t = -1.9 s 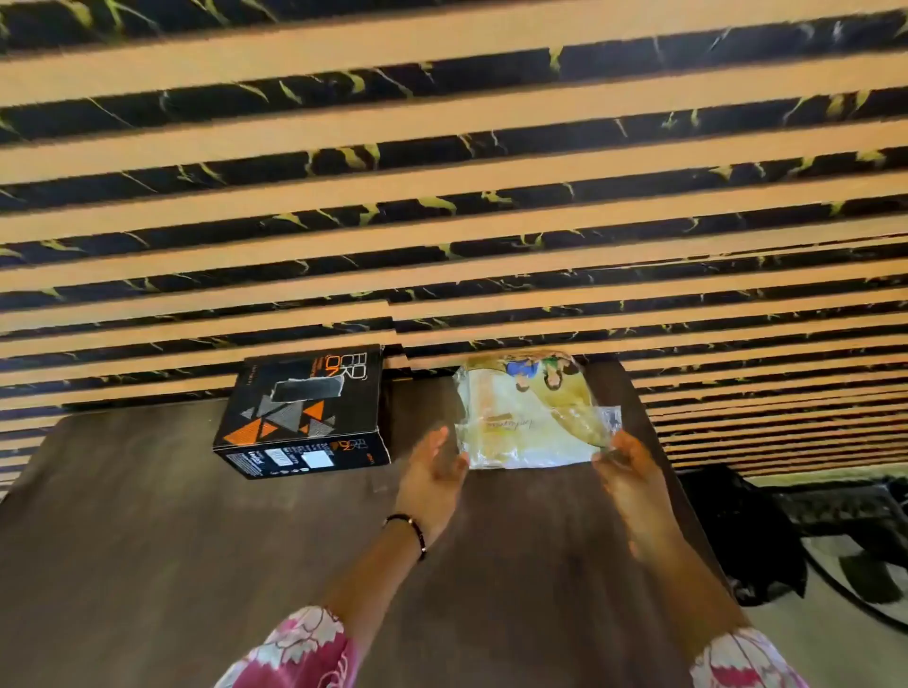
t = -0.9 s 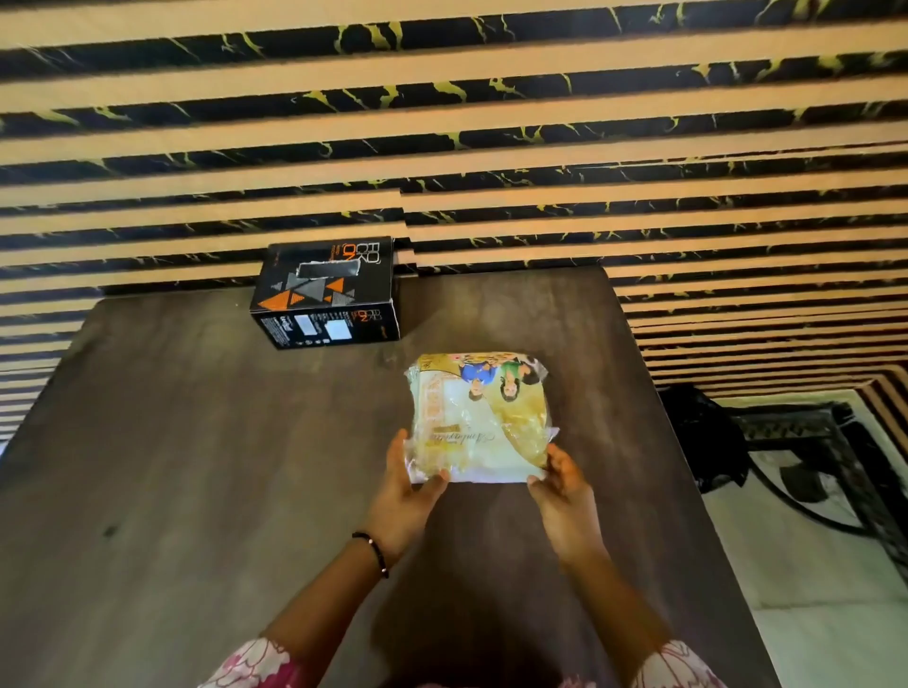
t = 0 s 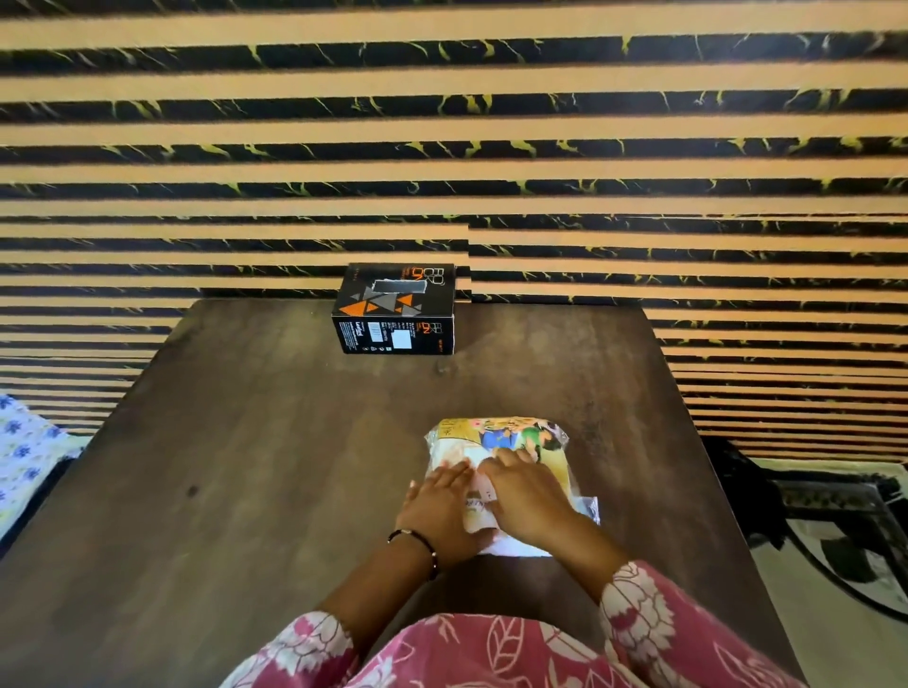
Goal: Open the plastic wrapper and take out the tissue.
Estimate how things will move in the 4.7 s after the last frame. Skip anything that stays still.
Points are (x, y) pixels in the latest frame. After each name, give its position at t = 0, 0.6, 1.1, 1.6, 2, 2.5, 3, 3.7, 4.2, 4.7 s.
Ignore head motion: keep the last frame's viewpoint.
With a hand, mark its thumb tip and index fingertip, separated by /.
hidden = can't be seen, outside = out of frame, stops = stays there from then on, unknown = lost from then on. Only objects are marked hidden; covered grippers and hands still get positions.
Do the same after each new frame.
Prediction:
printed clear plastic wrapper: (502, 479) (501, 482) (501, 485) (500, 486) (503, 492) (500, 447) (504, 469) (509, 469) stops
stack of white tissues with orange border: (497, 485) (497, 490) (495, 491) (493, 493) (497, 497) (499, 452) (500, 463) (508, 464) stops
left hand: (494, 527)/(470, 456) (492, 523)/(470, 458) (494, 526)/(469, 460) (494, 527)/(468, 461) (499, 544)/(466, 467) (490, 488)/(473, 430) (499, 543)/(492, 501) (507, 485)/(508, 489) (521, 477)/(523, 482) (536, 483)/(538, 485)
right hand: (488, 498)/(482, 460) (500, 485)/(514, 489) (499, 487)/(505, 500) (498, 483)/(496, 486) (497, 497)/(494, 497) (516, 491)/(510, 492) (542, 597)/(524, 579) (524, 554)/(508, 528) (539, 556)/(524, 535) (538, 508)/(534, 508)

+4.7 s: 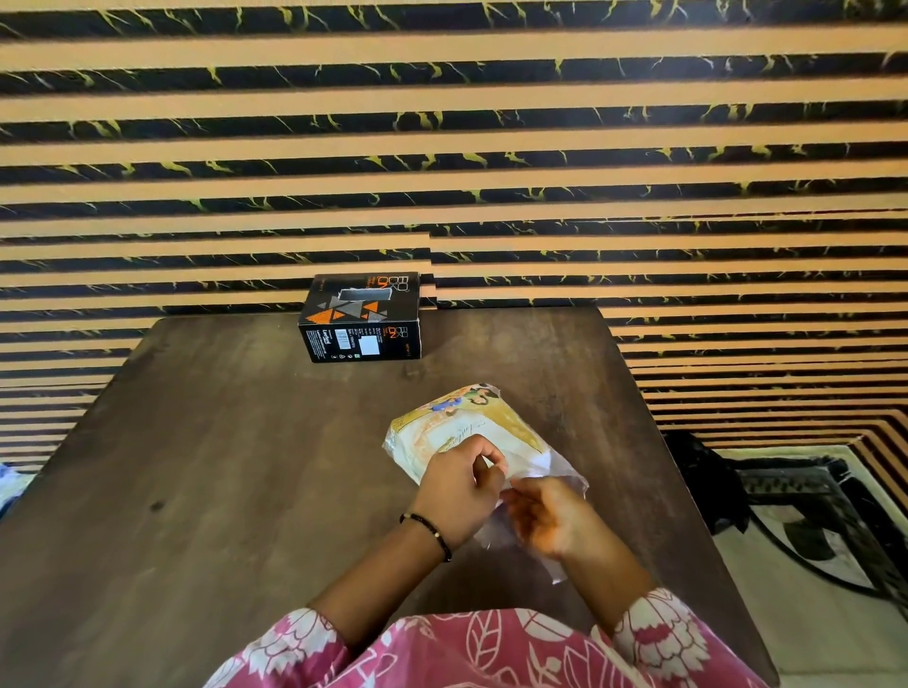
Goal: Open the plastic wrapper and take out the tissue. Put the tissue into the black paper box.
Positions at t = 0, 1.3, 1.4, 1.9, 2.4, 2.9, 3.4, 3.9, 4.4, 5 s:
printed clear plastic wrapper: (480, 457) (517, 496) (523, 507) (499, 508) (472, 520) (424, 481) (401, 480) (321, 502) (200, 508) (182, 512)
stack of white tissues with orange border: (474, 445) (502, 494) (505, 503) (513, 512) (542, 511) (606, 452) (601, 485) (618, 483) stops
left hand: (498, 463)/(501, 465) (453, 465)/(444, 445) (426, 469)/(413, 455) (399, 490)/(396, 499) (425, 527)/(436, 465) (402, 526)/(358, 499) (415, 536)/(409, 493) (317, 559)/(301, 505) (127, 571)/(148, 508) (176, 507)/(187, 470)
right hand: (504, 492)/(500, 492) (527, 500)/(534, 471) (543, 506)/(541, 482) (553, 508)/(550, 483) (576, 513)/(567, 474) (616, 493)/(615, 481) (584, 545)/(564, 543) (336, 591)/(344, 547) (169, 613)/(195, 581) (222, 519)/(224, 495)

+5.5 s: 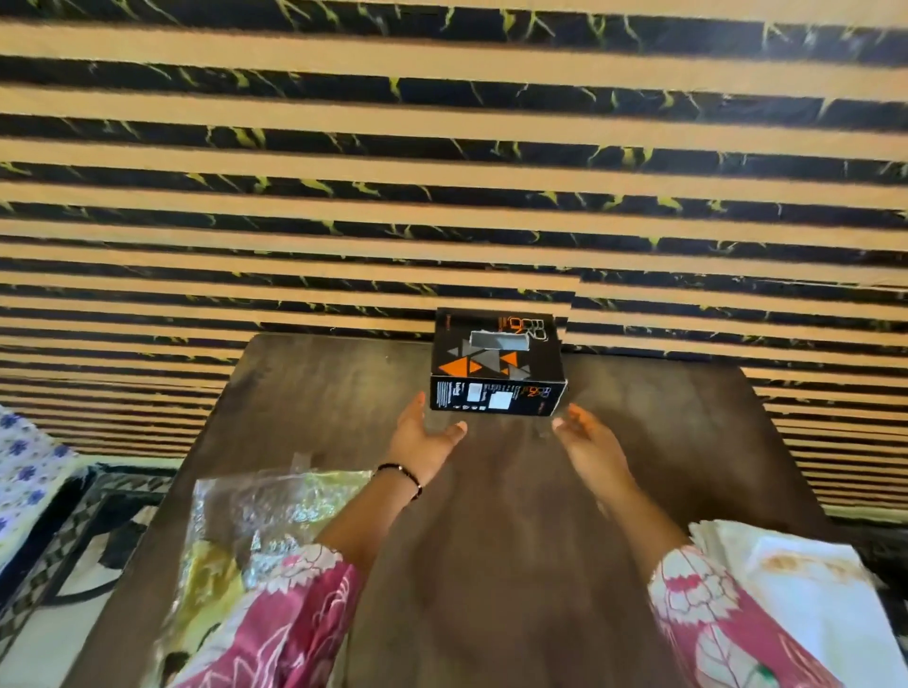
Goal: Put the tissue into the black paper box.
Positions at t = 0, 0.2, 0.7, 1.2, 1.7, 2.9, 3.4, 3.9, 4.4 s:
black paper box with orange triangles: (497, 362) (497, 360) (498, 406) (490, 561) (495, 571) (492, 567) (491, 570) (489, 566) (484, 565)
left hand: (466, 424)/(424, 394) (478, 407)/(457, 382) (457, 463)/(431, 438) (386, 590)/(384, 578) (465, 601)/(404, 539) (592, 595)/(556, 515) (589, 590)/(555, 514) (598, 600)/(554, 515) (600, 667)/(559, 526)
right hand: (553, 418)/(566, 401) (548, 391)/(565, 374) (569, 438)/(575, 420) (611, 620)/(588, 620) (594, 643)/(595, 642) (631, 545)/(626, 538) (620, 608)/(608, 559) (621, 684)/outside (613, 583)/(596, 537)

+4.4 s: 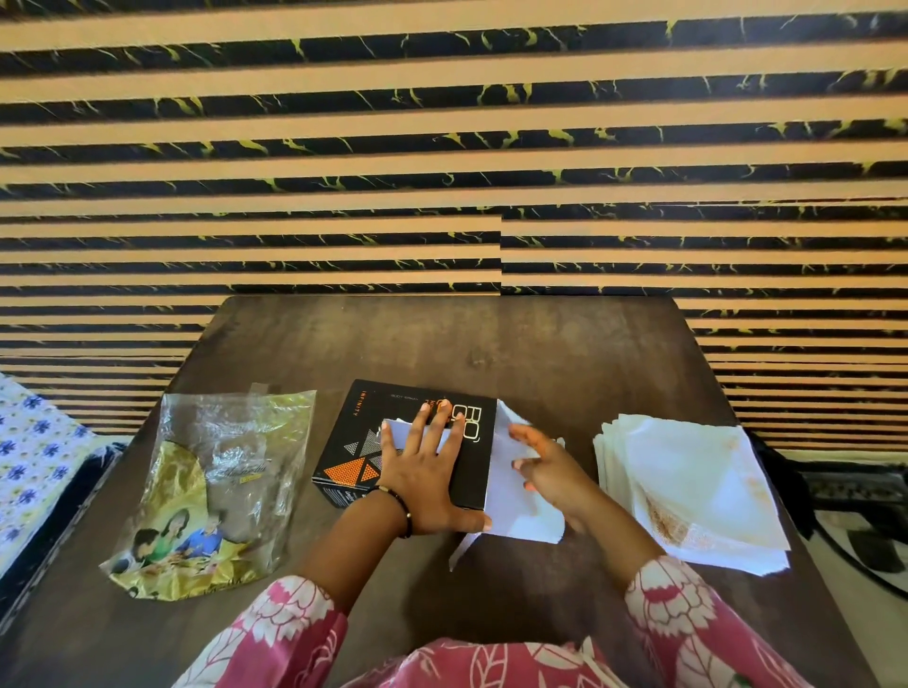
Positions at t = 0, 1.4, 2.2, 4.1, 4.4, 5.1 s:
stack of white tissues with orange border: (691, 491) (691, 491) (691, 491) (548, 440) (549, 433) (552, 419)
black paper box with orange triangles: (407, 454) (424, 455) (431, 454) (415, 460) stops
left hand: (489, 514)/(463, 411) (508, 509)/(482, 409) (533, 503)/(495, 405) unknown
right hand: (515, 460)/(505, 427) (638, 514)/(676, 467) (718, 510)/(749, 483) (514, 540)/(502, 414) unknown

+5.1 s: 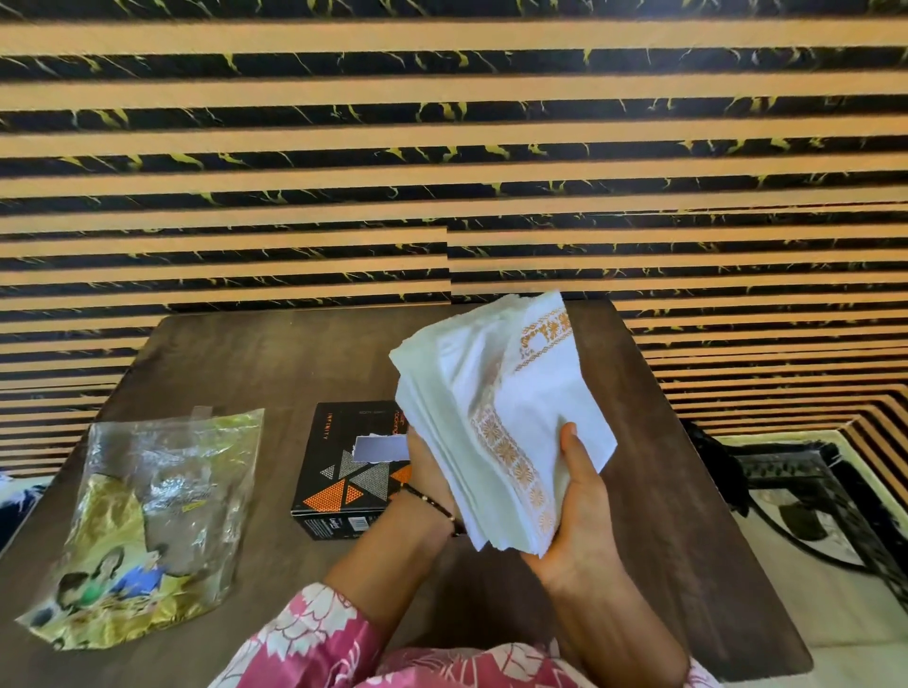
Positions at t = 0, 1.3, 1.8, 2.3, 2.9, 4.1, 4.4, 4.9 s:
stack of white tissues with orange border: (501, 418) (532, 465) (552, 496) (568, 520) (531, 491) (526, 506) (523, 513) (525, 505)
left hand: (432, 384)/(488, 381) (504, 430)/(497, 425) (490, 442)/(446, 395) (469, 532)/(456, 439) (463, 542)/(453, 446) (462, 542)/(478, 505) (479, 527)/(474, 519) (474, 528)/(474, 465)
right hand: (567, 420)/(517, 410) (570, 463)/(559, 411) unknown

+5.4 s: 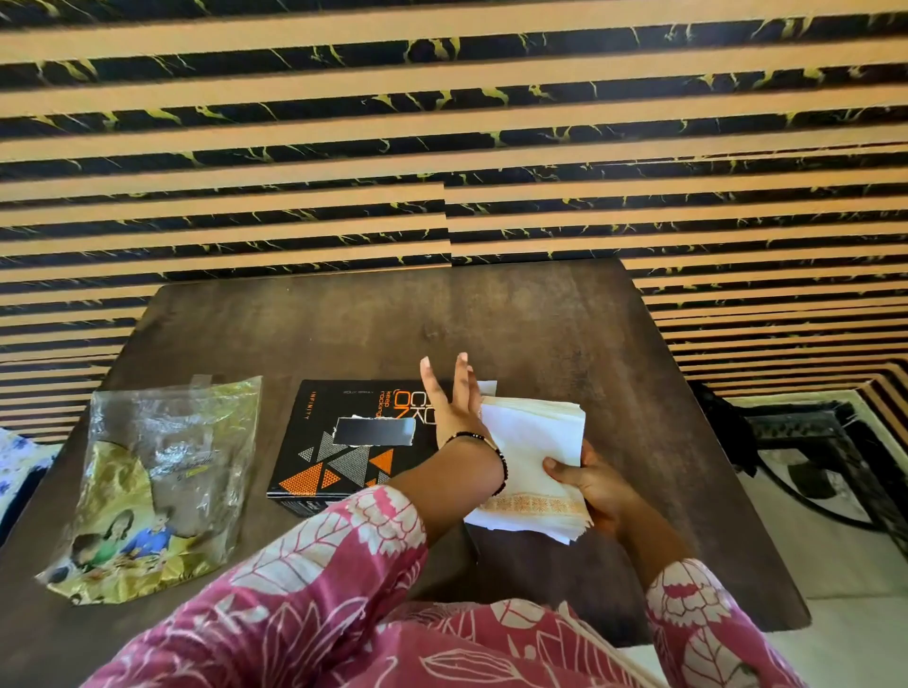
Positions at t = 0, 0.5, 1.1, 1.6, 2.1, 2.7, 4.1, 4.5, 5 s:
stack of white tissues with orange border: (525, 465) (507, 467) (499, 479) (486, 478) (465, 471) (392, 448) (366, 446) stops
left hand: (462, 450)/(474, 396) (355, 409)/(300, 394) (358, 415)/(305, 396) (379, 425)/(344, 382) (378, 424)/(345, 383) (375, 425)/(345, 384) (480, 462)/(483, 415) (475, 449)/(472, 400) (464, 441)/(458, 395)
right hand: (539, 467)/(539, 436) (530, 469)/(527, 431) (524, 465)/(528, 457) (506, 466)/(498, 456) (475, 485)/(462, 469) (451, 508)/(422, 481) (517, 463)/(516, 443) (504, 456)/(505, 440) (473, 468)/(486, 423)

